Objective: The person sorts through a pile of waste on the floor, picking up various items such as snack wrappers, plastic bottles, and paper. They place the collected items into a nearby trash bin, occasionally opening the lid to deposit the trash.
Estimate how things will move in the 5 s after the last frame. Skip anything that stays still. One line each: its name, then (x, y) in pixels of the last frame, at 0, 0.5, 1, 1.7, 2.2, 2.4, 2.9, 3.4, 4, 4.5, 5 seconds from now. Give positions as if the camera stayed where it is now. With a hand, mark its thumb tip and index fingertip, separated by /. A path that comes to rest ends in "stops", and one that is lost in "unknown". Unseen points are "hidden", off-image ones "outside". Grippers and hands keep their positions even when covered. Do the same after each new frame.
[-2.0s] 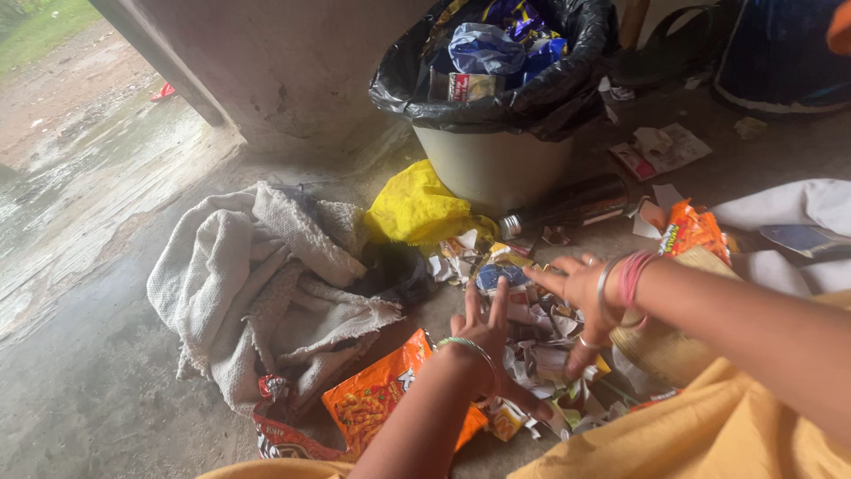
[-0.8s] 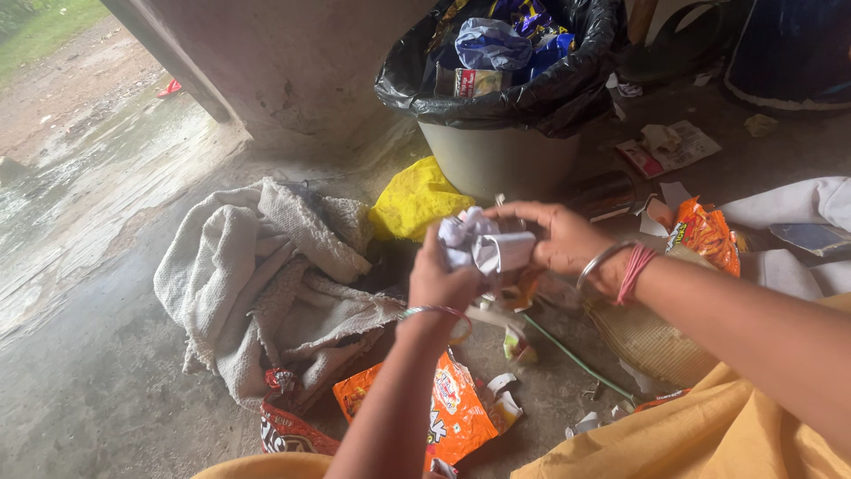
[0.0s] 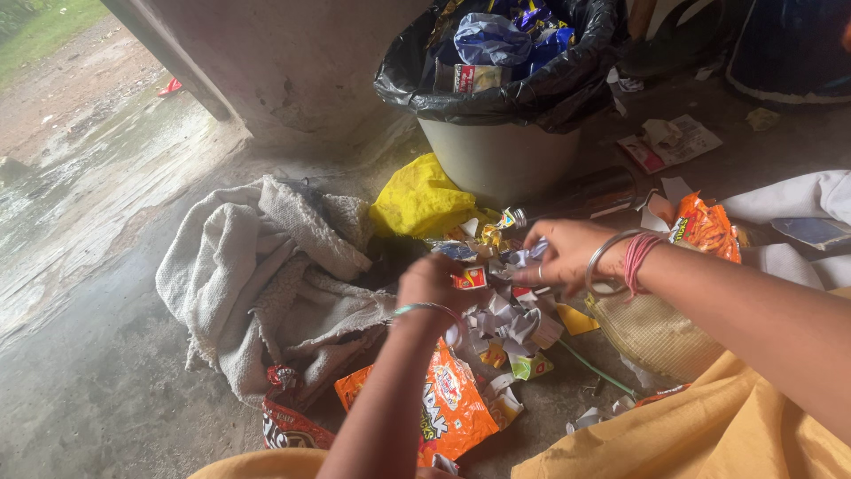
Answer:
bunch of torn paper scraps: (505, 299) (500, 273) (484, 269) (472, 292) (464, 261) (482, 250) (539, 217) stops
red snack wrapper: (290, 423) (290, 423) (290, 423) (294, 429) (406, 248) (435, 231) (466, 210) (484, 209) (467, 224) (493, 104) outside
orange Kadak Sticks snack packet: (432, 402) (432, 402) (432, 402) (416, 396) (460, 361) (483, 356) (494, 311) stops
left hand: (489, 299)/(458, 271) (525, 315)/(498, 271) (446, 267)/(402, 239) (377, 361)/(303, 318) (413, 262)/(363, 201) (424, 230)/(418, 202) (418, 225)/(411, 203) (513, 237)/(449, 193) (471, 254)/(470, 211) (545, 182)/(470, 82) (484, 34)/(474, 11)
right hand: (518, 280)/(532, 249) (514, 283)/(513, 258) (503, 256)/(506, 228) (489, 274)/(486, 243) (485, 274)/(479, 240) (472, 287)/(457, 224) (492, 237)/(485, 172) (500, 209)/(481, 174) (478, 232)/(478, 176) (527, 140)/(500, 103) (523, 22)/outside

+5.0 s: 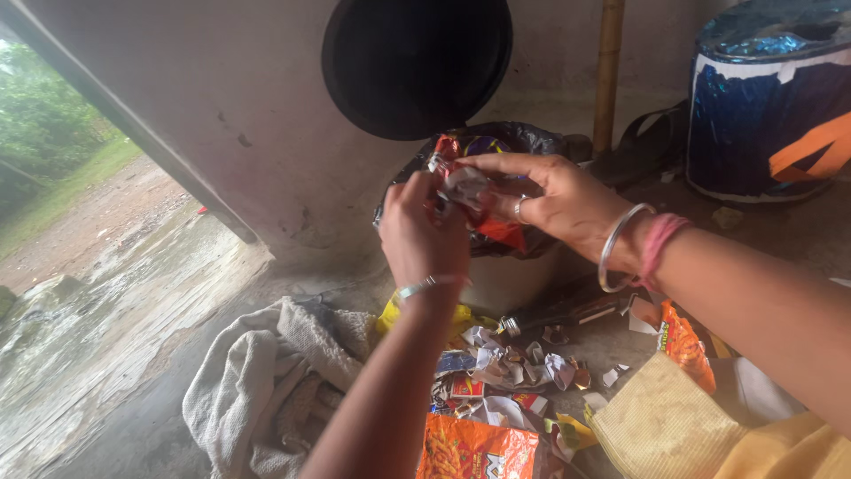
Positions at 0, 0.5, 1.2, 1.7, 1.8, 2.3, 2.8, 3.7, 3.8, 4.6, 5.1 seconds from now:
bunch of torn paper scraps: (505, 375) (505, 375) (505, 375) (505, 375) (505, 375) (505, 375) (505, 375) (505, 375) (505, 375) (482, 371) (451, 367)
red snack wrapper: (471, 189) (465, 160) (516, 185) (516, 187) (510, 181) (488, 187) stops
black round bin lid: (418, 59) (418, 59) (418, 59) (418, 59) (418, 59) (418, 59) (465, 164) (468, 175) stops
left hand: (451, 205)/(442, 188) (453, 160)/(453, 156) (481, 213)/(507, 206) (481, 214)/(489, 202) (482, 213)/(494, 194) (453, 210)/(461, 202) (546, 207)/(521, 179) (454, 263)/(440, 286) (464, 303)/(457, 314) (600, 382)/(586, 338) (511, 375)/(492, 356)
right hand: (478, 206)/(453, 166) (528, 191)/(515, 163) (534, 199)/(517, 175) (547, 200)/(535, 165) (542, 192)/(533, 151) (548, 196)/(539, 181) (543, 188)/(551, 171) (553, 268)/(559, 267) (560, 300)/(557, 282) (559, 315)/(550, 274) (557, 319)/(550, 279)

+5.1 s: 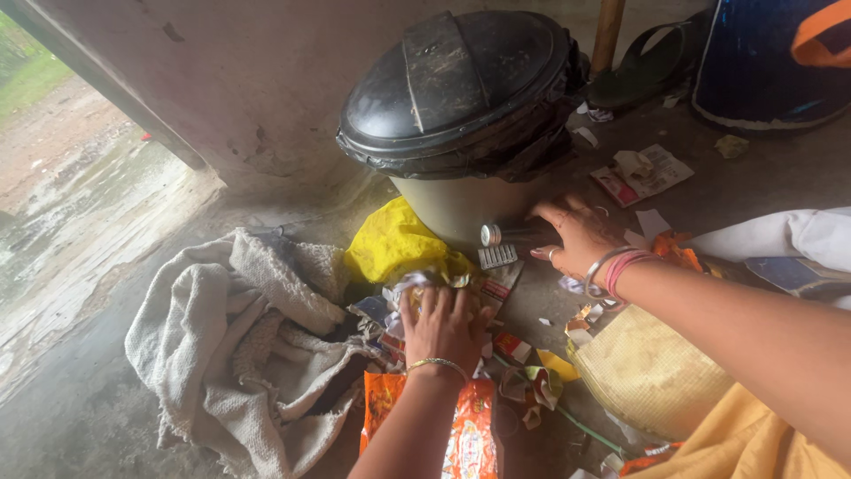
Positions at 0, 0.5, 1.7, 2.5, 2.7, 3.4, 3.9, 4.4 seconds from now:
bunch of torn paper scraps: (425, 303) (433, 322) (405, 325) (401, 324) (400, 327) (403, 315) (420, 311) (431, 323)
black round bin lid: (452, 82) (452, 82) (419, 42) (389, 12) stops
dark bottle with silver cap and white label: (543, 236) (546, 233) (528, 250) (531, 255) (529, 259) (532, 259) (541, 269) (563, 300)
left hand: (488, 311)/(469, 293) (628, 312)/(625, 284) (491, 300)/(458, 293) (522, 313)/(497, 281) (515, 311)/(489, 280) (495, 314)/(479, 297) (495, 360)/(442, 303) (466, 362)/(398, 296)
right hand: (539, 256)/(535, 213) (543, 254)/(539, 216) (540, 261)/(515, 241) (551, 263)/(516, 242) (553, 267)/(517, 244) (547, 274)/(514, 241) (506, 283)/(500, 269) (490, 349)/(473, 313)

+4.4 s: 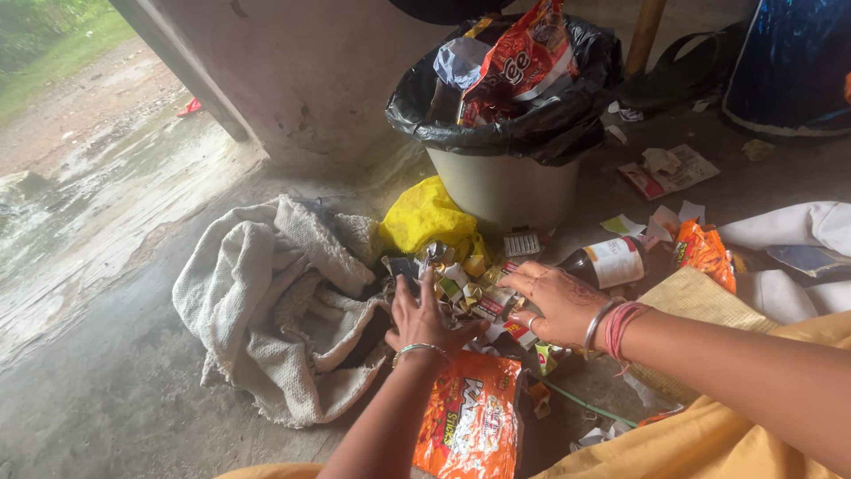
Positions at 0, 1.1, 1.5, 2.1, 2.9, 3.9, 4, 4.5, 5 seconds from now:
bunch of torn paper scraps: (459, 293) (461, 285) (463, 283) (455, 274) (448, 286) (457, 290) (458, 292) stops
black round bin lid: (449, 9) (449, 9) (449, 9) (501, 59) (444, 14) stops
dark bottle with silver cap and white label: (593, 267) (591, 247) (566, 219) (558, 233) (563, 236) (566, 243) (566, 243) (567, 282) (545, 298)
left hand: (490, 332)/(428, 268) (510, 345)/(452, 274) (509, 342)/(454, 279) (513, 302)/(458, 263) (552, 310)/(526, 273) (482, 313)/(447, 257) (477, 325)/(441, 263) (465, 322)/(437, 292) (488, 338)/(445, 293)
right hand: (515, 318)/(501, 285) (583, 290)/(563, 254) (550, 237)/(542, 201) (580, 257)/(531, 231) (584, 274)/(530, 235) (502, 297)/(470, 263) (503, 308)/(476, 279) (511, 315)/(493, 288) (576, 328)/(557, 283)

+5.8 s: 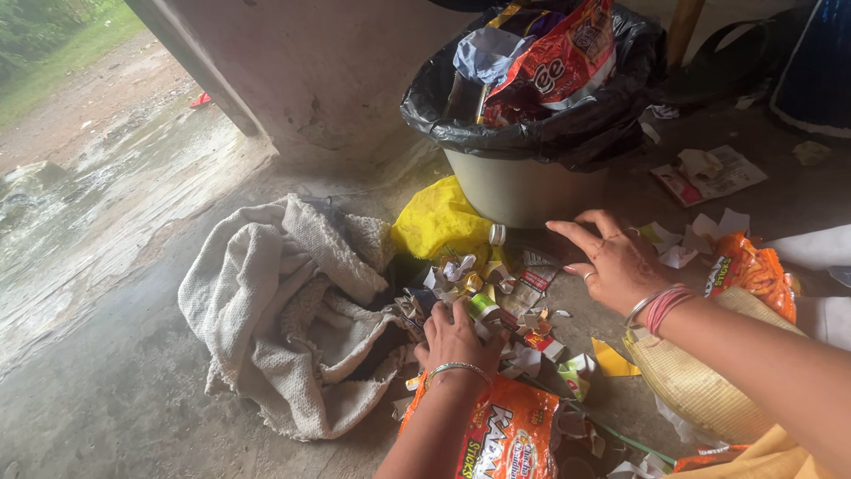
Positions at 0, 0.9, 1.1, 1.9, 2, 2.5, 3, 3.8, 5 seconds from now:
dark bottle with silver cap and white label: (561, 245) (561, 272) (563, 243) (591, 246) (589, 250) (606, 268) (587, 253) (591, 247) (592, 247)
left hand: (507, 337)/(464, 302) (509, 336)/(465, 298) (508, 334)/(465, 299) (527, 336)/(465, 290) (543, 349)/(474, 293) (532, 394)/(501, 310) (533, 394)/(500, 313) (535, 391)/(499, 309) (536, 387)/(500, 309)
right hand: (573, 268)/(551, 225) (571, 299)/(556, 241) (577, 267)/(568, 214) (585, 255)/(574, 217) (566, 260)/(556, 221) (550, 317)/(513, 269) (594, 275)/(572, 236) (607, 266)/(596, 215) (619, 255)/(588, 218)

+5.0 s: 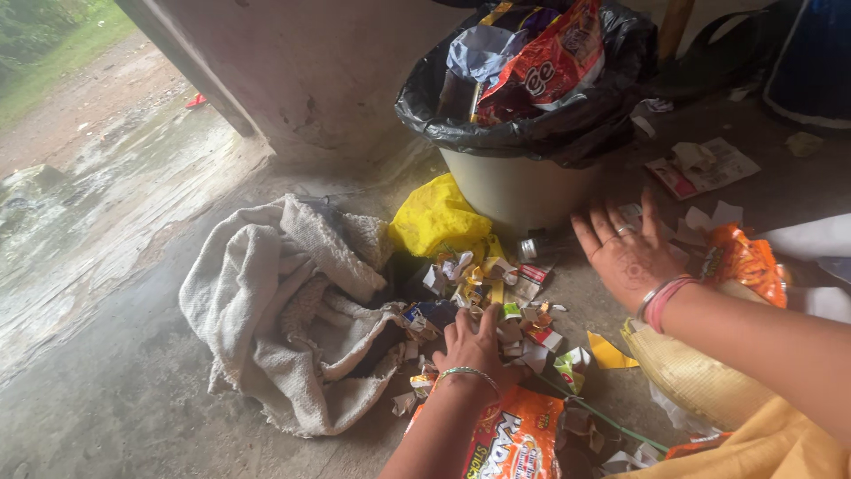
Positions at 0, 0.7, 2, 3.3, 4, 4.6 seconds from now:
dark bottle with silver cap and white label: (585, 241) (581, 243) (574, 248) (567, 244) (571, 250) (563, 241)
right hand: (611, 248)/(580, 212) (604, 259)/(581, 214) (587, 264)/(579, 211) (577, 272)/(583, 212) (580, 277)/(587, 213) (571, 265)/(585, 212)

